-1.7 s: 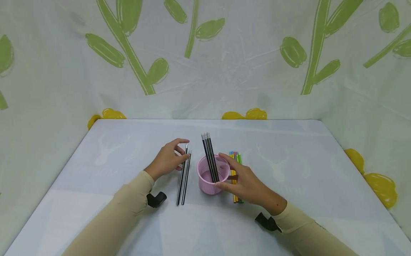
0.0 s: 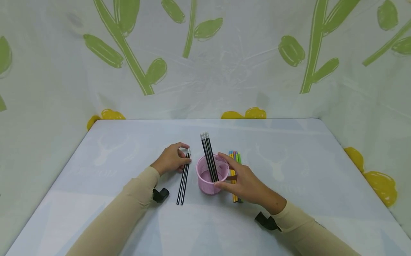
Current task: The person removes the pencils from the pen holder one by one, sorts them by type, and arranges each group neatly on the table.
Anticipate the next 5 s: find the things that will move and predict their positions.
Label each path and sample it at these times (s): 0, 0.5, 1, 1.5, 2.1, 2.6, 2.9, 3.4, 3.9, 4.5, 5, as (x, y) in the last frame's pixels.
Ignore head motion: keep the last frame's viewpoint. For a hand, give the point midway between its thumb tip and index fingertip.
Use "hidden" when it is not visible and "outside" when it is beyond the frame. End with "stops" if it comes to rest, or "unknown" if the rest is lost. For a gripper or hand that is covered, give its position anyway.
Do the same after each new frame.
black striped pencil: (207, 159) (207, 159) (207, 159) (207, 159) (207, 159) (208, 157) (208, 158) (208, 158) (202, 157) (190, 149) (181, 148)
left hand: (188, 155) (190, 140) (199, 137) (203, 140) (204, 142) (204, 142) (204, 143) (204, 143) (197, 138) (179, 128) (166, 126)

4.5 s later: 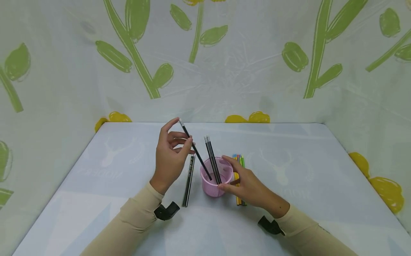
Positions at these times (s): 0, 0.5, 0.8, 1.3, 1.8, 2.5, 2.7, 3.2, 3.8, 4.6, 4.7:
black striped pencil: (195, 149) (187, 149) (181, 149) (183, 156) (185, 164) (185, 172) (185, 173) (186, 178) stops
left hand: (185, 129) (172, 127) (168, 127) (176, 131) (183, 139) (189, 149) (189, 151) (190, 156) stops

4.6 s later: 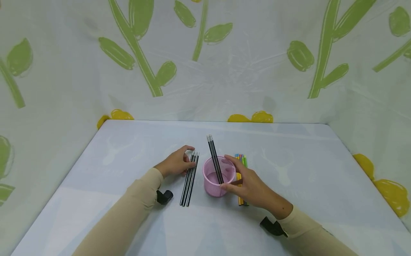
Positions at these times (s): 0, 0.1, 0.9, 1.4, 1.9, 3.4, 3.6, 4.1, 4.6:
left hand: (194, 157) (194, 157) (193, 136) (204, 135) (208, 142) (210, 147) stops

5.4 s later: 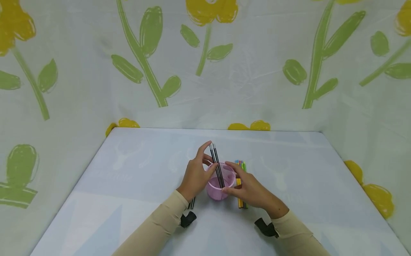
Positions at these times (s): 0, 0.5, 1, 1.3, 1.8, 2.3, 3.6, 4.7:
black striped pencil: (216, 166) (213, 166) (202, 155) (193, 154) (189, 160) (186, 173) (189, 181) (189, 183)
left hand: (213, 153) (208, 150) (192, 136) (182, 133) (183, 137) (189, 152) (194, 162) (193, 158)

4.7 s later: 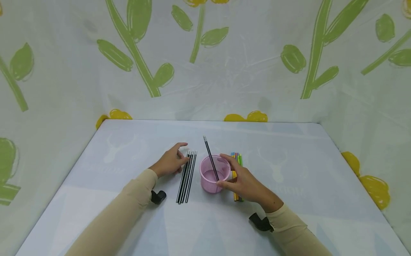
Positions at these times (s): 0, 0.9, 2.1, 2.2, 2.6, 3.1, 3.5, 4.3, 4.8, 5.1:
black striped pencil: (211, 159) (211, 159) (211, 159) (211, 159) (210, 158) (211, 160) (211, 160) (201, 159) (172, 147) (172, 164)
left hand: (187, 151) (203, 141) (206, 145) (205, 144) (204, 144) (207, 146) (207, 147) (192, 142) (163, 123) (173, 139)

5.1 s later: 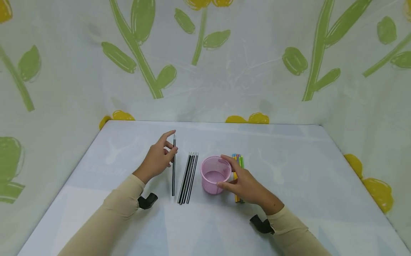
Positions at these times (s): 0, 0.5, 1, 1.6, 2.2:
black striped pencil: (174, 165) (179, 173) (181, 176) stops
left hand: (175, 139) (185, 150) (187, 154) stops

